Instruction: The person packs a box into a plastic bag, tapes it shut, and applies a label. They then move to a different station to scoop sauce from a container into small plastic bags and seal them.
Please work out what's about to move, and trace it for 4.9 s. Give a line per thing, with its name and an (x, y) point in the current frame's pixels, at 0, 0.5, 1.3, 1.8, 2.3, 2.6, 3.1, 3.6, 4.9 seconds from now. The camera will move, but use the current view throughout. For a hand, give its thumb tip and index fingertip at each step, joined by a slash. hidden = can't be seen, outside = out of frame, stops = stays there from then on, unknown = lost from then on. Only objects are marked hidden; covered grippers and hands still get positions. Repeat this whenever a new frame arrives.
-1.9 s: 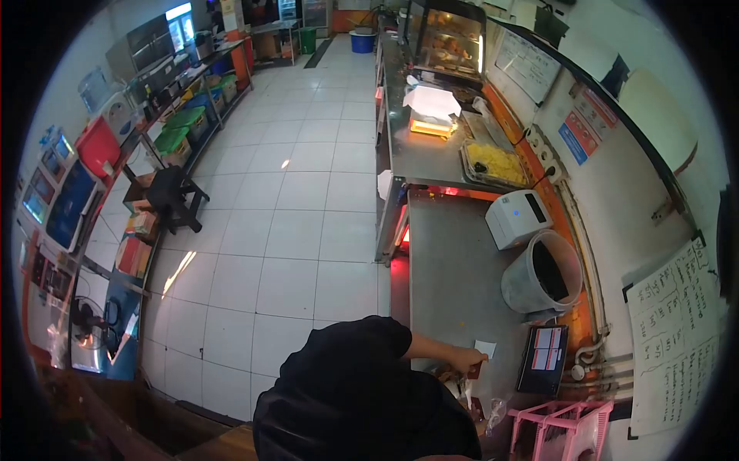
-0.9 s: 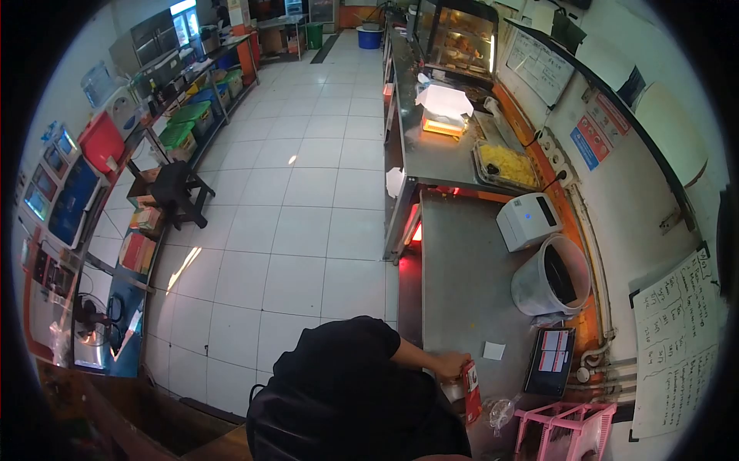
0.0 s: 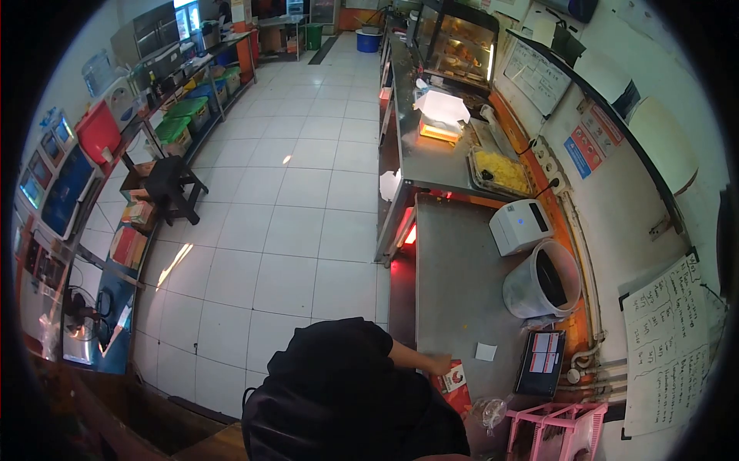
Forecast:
white paper label: (485, 352) (485, 352) (485, 352) (485, 352) (485, 352) (485, 352) (485, 352) (485, 352) (449, 408)
left hand: (451, 370)/(447, 365) (455, 368)/(460, 360) (434, 369)/(457, 376) (433, 393)/(450, 390) (434, 394)/(446, 390) (437, 394)/(445, 389) (436, 387)/(447, 388) (435, 387)/(446, 395) (478, 395)/(502, 379)
right hand: (455, 400)/(483, 387) (448, 400)/(477, 383) (440, 403)/(467, 388) (434, 404)/(455, 396) outside outside (434, 425)/(437, 428) (433, 399)/(432, 408) (453, 412)/(452, 409)

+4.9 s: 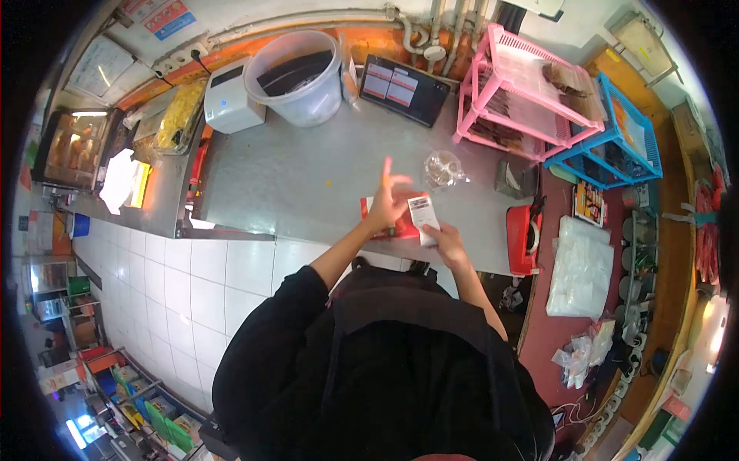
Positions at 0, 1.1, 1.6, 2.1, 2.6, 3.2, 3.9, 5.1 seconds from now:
red food box: (393, 218) (398, 213) (402, 210) (398, 211) (395, 213) (415, 216) stops
clear plastic carrier bag: (580, 267) (580, 267) (580, 267) (580, 267) (580, 267) (580, 267) (580, 272) (611, 278)
left hand: (408, 197)/(394, 162) (413, 230)/(412, 182) (408, 216)/(420, 186) (407, 221)/(403, 186) (408, 218)/(398, 183) (405, 211)/(389, 183) (491, 212)/(490, 185) (542, 211)/(549, 180)
right hand: (423, 228)/(422, 222) (531, 255)/(529, 256) (545, 278)/(541, 277) (487, 252)/(485, 254) (426, 216)/(448, 216) (499, 238)/(496, 237) (580, 274)/(585, 272) (646, 286)/(645, 286)

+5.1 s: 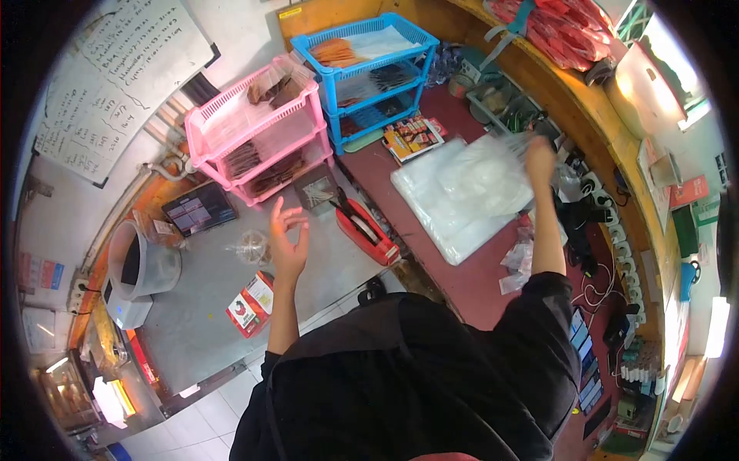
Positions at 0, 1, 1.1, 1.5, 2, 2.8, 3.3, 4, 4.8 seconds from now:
clear plastic carrier bag: (487, 175) (508, 153) (504, 159) (459, 188) (456, 187) (456, 192) (459, 188) (455, 198) (493, 148)
left hand: (306, 224)/(282, 198) (321, 230)/(305, 203) (322, 228)/(307, 201) (325, 248)/(312, 223) (318, 253)/(305, 227) (295, 291)/(284, 267) (301, 293)/(292, 266) (317, 296)/(307, 267) (288, 306)/(276, 277)
right hand: (530, 143)/(530, 144) (544, 167)/(546, 162) (519, 187)/(521, 182) (442, 231)/(440, 224) (451, 215)/(454, 202) (465, 217)/(460, 217) (443, 199)/(443, 198) (449, 193)/(450, 186) (531, 114)/(528, 113)

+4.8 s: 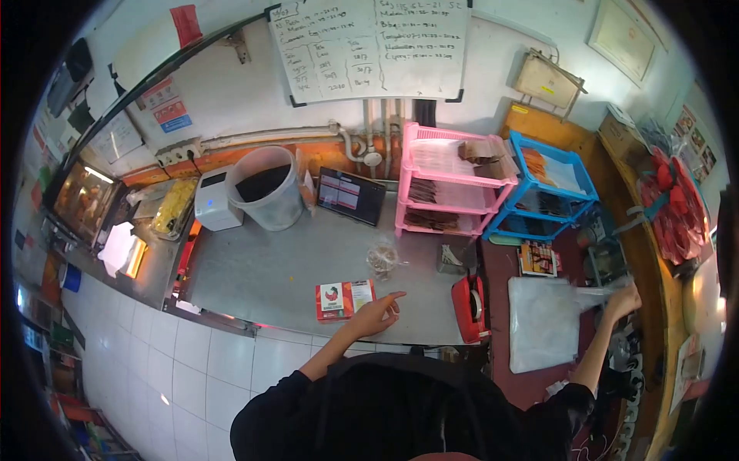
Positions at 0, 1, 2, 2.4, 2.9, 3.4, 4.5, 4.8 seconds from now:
red food box: (344, 300) (344, 300) (344, 300) (344, 300) (344, 300) (344, 300) (344, 300) (356, 309)
clear plastic carrier bag: (591, 297) (412, 276) (358, 284) (362, 267) (374, 278) (313, 310) (281, 288) (283, 301)
left hand: (394, 320)/(403, 293) (308, 282)/(368, 250) (280, 270)/(274, 270) (353, 286)/(335, 270) (320, 282)/(319, 266) (273, 287)/(244, 281) (249, 300)/(246, 275) (250, 304)/(249, 279)
right hand: (628, 284)/(627, 282) (497, 230)/(487, 227) (448, 284)/(452, 281) (393, 262)/(389, 238) (419, 269)/(421, 256) (350, 337)/(335, 332) (331, 296)/(322, 252) (356, 330)/(345, 283)

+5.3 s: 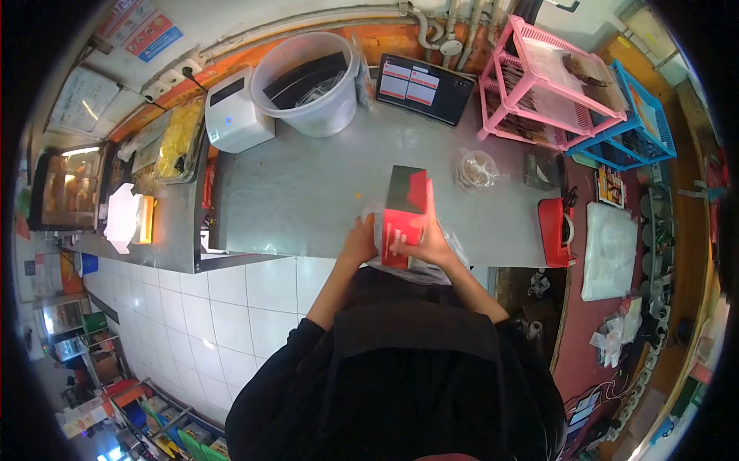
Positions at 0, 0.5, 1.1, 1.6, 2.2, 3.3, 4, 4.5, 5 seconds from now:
red food box: (405, 216) (421, 239) (423, 227) (428, 230) (423, 225) stops
clear plastic carrier bag: (425, 254) (425, 241) (425, 231) (421, 228) (426, 240) stops
clear bag of packets: (611, 340) (611, 340) (611, 340) (611, 340) (611, 340) (633, 418) outside hidden hidden
left hand: (370, 246)/(368, 214) (384, 256)/(385, 218) (382, 232)/(382, 207) (360, 200)/(392, 184) (433, 217)/(432, 169) (643, 324)/(663, 314) (657, 292)/(680, 275) (661, 300)/(686, 280) (507, 355)/(528, 349)
right hand: (395, 240)/(421, 189) (418, 260)/(409, 219) (440, 263)/(434, 216) (481, 248)/(484, 238) (616, 322)/(624, 314) (628, 425)/(630, 423) outside unknown

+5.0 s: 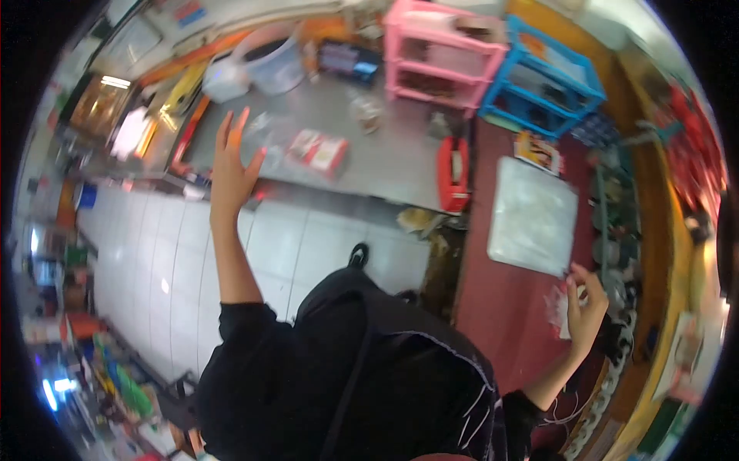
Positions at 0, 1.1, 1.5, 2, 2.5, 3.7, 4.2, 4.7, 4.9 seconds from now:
clear plastic carrier bag: (298, 150) (298, 150) (298, 150) (298, 150) (298, 150) (276, 118) (293, 121) (291, 129) (292, 130)
left hand: (264, 148)/(249, 108) (267, 145)/(260, 109) (271, 137)/(263, 105) (249, 141)/(240, 116) (251, 103)/(245, 83) (238, 86)/(244, 63) (249, 81)/(261, 59) (243, 80)/(255, 60) (242, 82)/(253, 63)
right hand: (574, 281)/(577, 267) (554, 265)/(561, 259) (605, 297)/(610, 298) (640, 294)/(645, 298) (595, 231)/(600, 224) (280, 128)/(304, 130) (294, 125)/(298, 122) (273, 135)/(279, 129) (280, 138)/(287, 128)

